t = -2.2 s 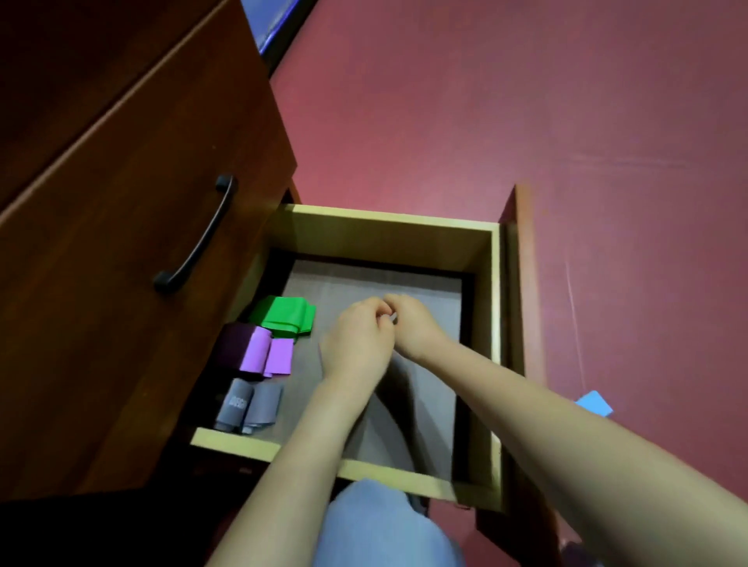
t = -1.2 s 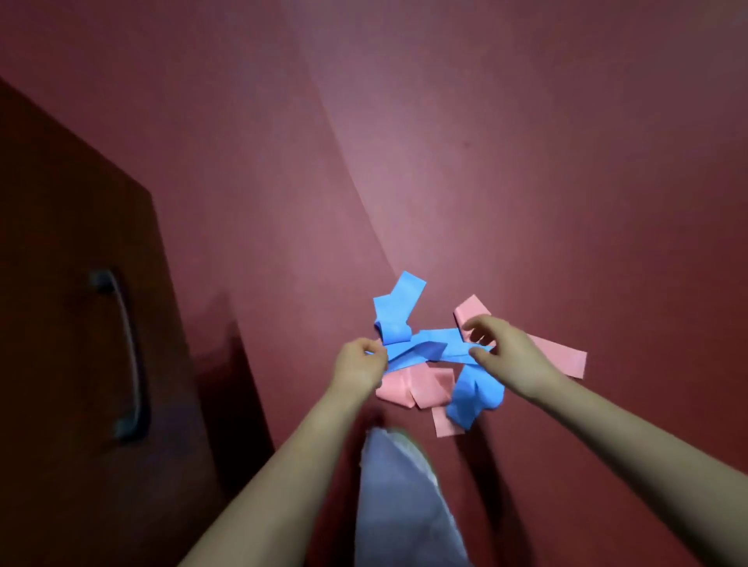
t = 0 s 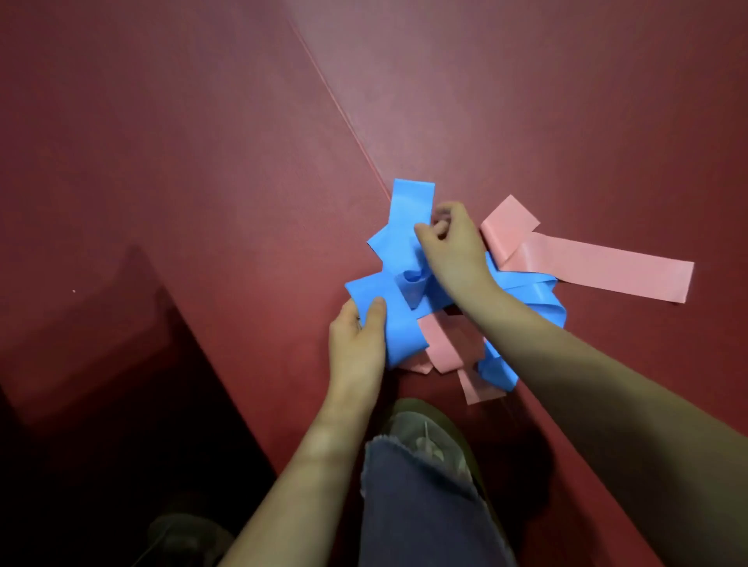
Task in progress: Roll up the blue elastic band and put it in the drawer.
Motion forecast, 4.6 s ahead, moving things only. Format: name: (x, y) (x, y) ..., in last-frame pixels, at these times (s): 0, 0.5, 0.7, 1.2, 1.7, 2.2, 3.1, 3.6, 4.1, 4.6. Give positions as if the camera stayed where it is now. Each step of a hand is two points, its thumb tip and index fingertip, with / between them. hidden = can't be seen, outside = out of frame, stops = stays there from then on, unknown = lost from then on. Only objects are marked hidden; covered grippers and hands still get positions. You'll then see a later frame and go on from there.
blue elastic band: (409, 286) (409, 277) (412, 280) (387, 269) (373, 263) (378, 287) (388, 292) (393, 283) stops
left hand: (379, 299)/(389, 292) (357, 269)/(370, 271) (347, 255)/(361, 253) (346, 237)/(386, 234) (344, 232)/(367, 247) (322, 200)/(354, 201) (362, 254)/(389, 258) (334, 248)/(358, 248) (318, 238)/(338, 233) (336, 242)/(357, 244)
right hand: (418, 225)/(427, 210) (426, 208)/(420, 204) (421, 223)/(435, 216) (384, 233)/(394, 219) (379, 249)/(393, 244) (385, 310)/(398, 322) (429, 262)/(446, 270) (432, 227)/(449, 246) (460, 256)/(494, 290) (449, 220)/(452, 254)

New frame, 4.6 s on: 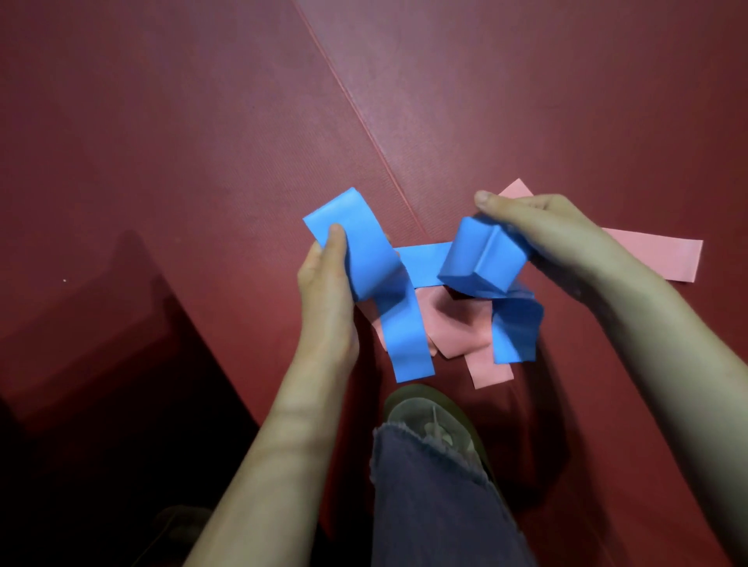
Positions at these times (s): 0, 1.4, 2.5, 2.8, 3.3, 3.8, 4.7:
blue elastic band: (403, 267) (413, 264) (380, 251) (355, 238) (377, 188) hidden hidden
left hand: (343, 223)/(366, 225) (390, 230)/(406, 220) (359, 208)/(385, 211) (308, 187)/(343, 186) (316, 90)/(357, 103) unknown
right hand: (462, 198)/(464, 235) (402, 216)/(420, 215) (380, 206)/(400, 179) (392, 295)/(389, 260) (414, 309)/(395, 229) unknown

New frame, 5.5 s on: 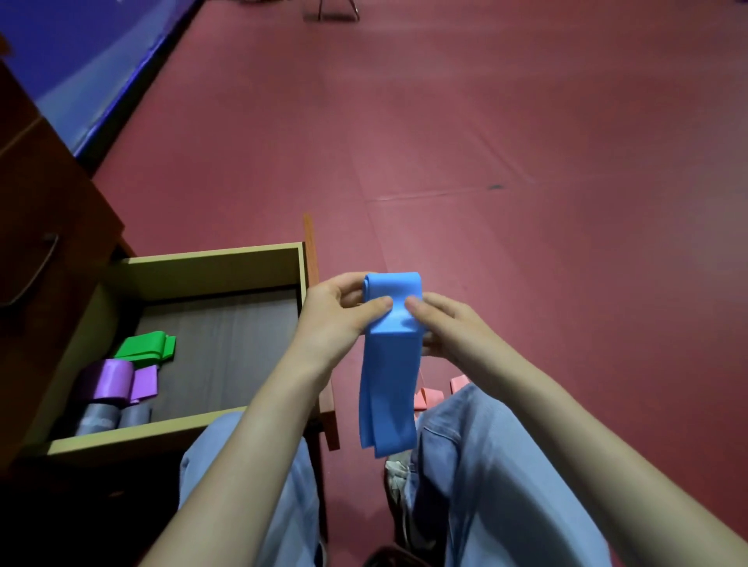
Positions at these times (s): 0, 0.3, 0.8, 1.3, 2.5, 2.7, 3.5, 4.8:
blue elastic band: (392, 357) (402, 328) (409, 333) (397, 356) (367, 354) (376, 355) (372, 364) (195, 307)
left hand: (390, 300)/(393, 276) (396, 291)/(395, 267) (368, 296)/(418, 347) (362, 296)/(410, 329) (365, 323)/(370, 305) (372, 315)/(372, 306) (341, 322)/(376, 330) (173, 300)/(176, 297)
right hand: (400, 300)/(389, 301) (401, 314)/(395, 292) (408, 294)/(413, 270) (407, 337)/(399, 331) (373, 346)/(361, 338) (378, 332)/(370, 321) (386, 358)/(364, 339) (196, 298)/(194, 297)

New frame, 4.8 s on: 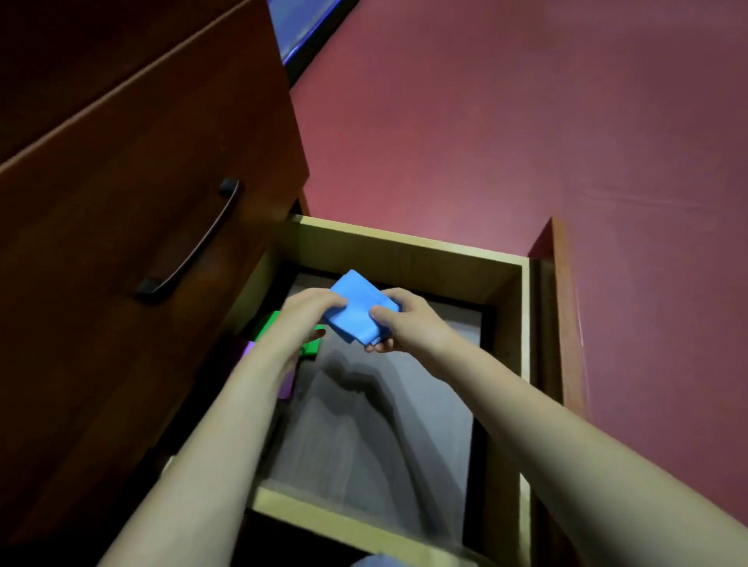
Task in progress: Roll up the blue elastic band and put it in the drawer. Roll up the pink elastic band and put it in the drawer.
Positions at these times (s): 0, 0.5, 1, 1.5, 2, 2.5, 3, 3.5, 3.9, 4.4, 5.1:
blue elastic band: (359, 307) (303, 279) (306, 295) stops
pink elastic band: (579, 520) (579, 520) (579, 520) (579, 520) (579, 520) (579, 520) (579, 520) (579, 520) (559, 515) (569, 512) (613, 487)
left hand: (341, 298)/(344, 293) (289, 273)/(276, 272) (285, 291)/(268, 269) (502, 279)/(498, 241) outside outside (688, 516)/(679, 494) (563, 487)/(555, 474) (547, 486)/(543, 471) (565, 479)/(573, 480) (623, 466)/(635, 474)
right hand: (369, 306)/(365, 299) (311, 279)/(318, 273) (330, 284)/(335, 259) (520, 293)/(519, 233) outside outside outside (624, 533)/(621, 515) (584, 501)/(586, 489) (569, 479)/(565, 477) (628, 458)/(640, 466)

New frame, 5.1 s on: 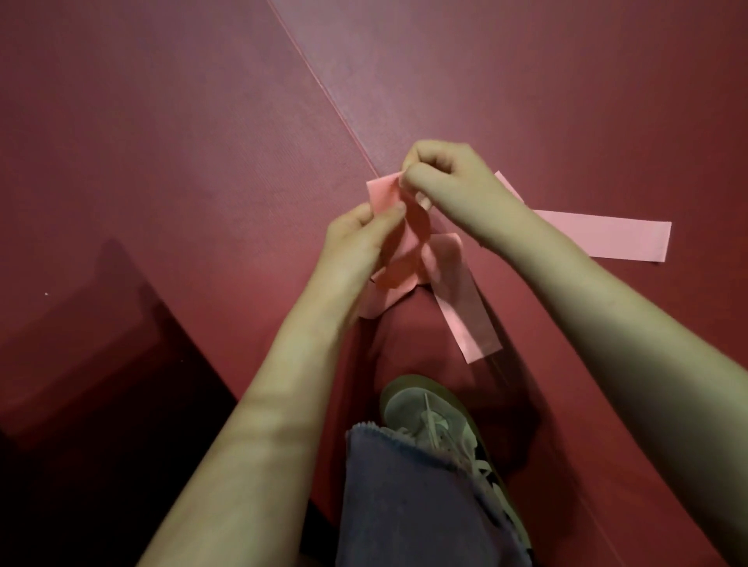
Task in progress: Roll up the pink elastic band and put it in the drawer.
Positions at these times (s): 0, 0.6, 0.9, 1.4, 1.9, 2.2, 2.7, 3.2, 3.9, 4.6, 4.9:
pink elastic band: (403, 248) (420, 287) (421, 287) (398, 268) (426, 276) (425, 285) (427, 278) (382, 237) hidden hidden hidden
pink elastic band: (584, 234) (584, 234) (584, 234) (584, 234) (584, 234) (584, 234) (586, 236) (443, 177) hidden hidden hidden
left hand: (400, 203)/(414, 207) (409, 277)/(430, 289) (414, 288)/(433, 299) (379, 239)/(397, 245) (406, 231)/(441, 259) (415, 258)/(435, 255) (421, 259)/(442, 268) (365, 217)/(390, 216) unknown
right hand: (399, 181)/(411, 189) (477, 343)/(476, 329) (496, 348)/(488, 337) (458, 350)/(457, 365) (435, 232)/(425, 234) (425, 230)/(427, 223) (509, 197)/(527, 187) (448, 186)/(467, 176) unknown

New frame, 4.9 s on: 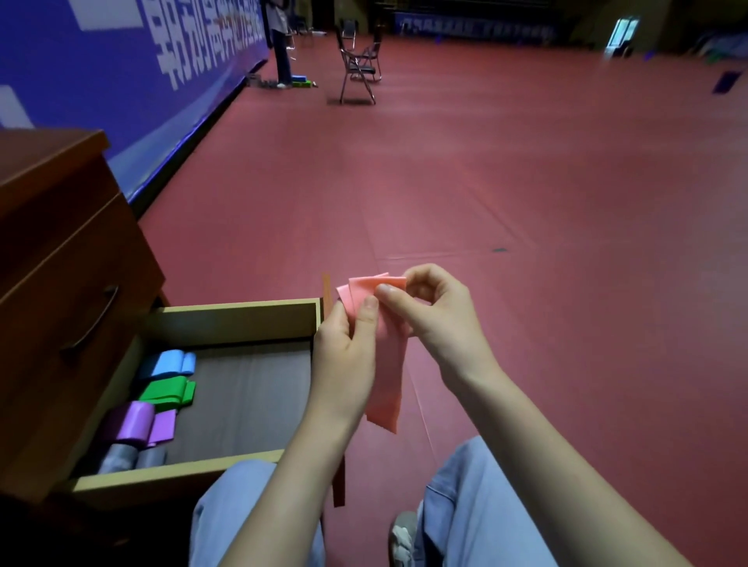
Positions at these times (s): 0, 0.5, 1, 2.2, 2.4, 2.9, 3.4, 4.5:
pink elastic band: (387, 357) (386, 373) (385, 387) (366, 399) (367, 400) (353, 419) (366, 425) (373, 428)
pink elastic band: (388, 348) (390, 373) (388, 395) (364, 407) (364, 409) (351, 428) (364, 435) (370, 440)
left hand: (369, 290)/(388, 301) (362, 295)/(388, 302) (366, 301)/(392, 317) (380, 365)/(388, 361) (372, 371)/(380, 371) (349, 375)/(369, 368) (360, 386)/(379, 371) (378, 400)/(380, 418)
right hand: (375, 288)/(398, 286) (386, 294)/(399, 292) (381, 299)/(391, 301) (375, 306)/(376, 309) (379, 322)/(382, 326) (368, 408)/(363, 399) (368, 400)/(379, 379) (377, 387)/(381, 379)

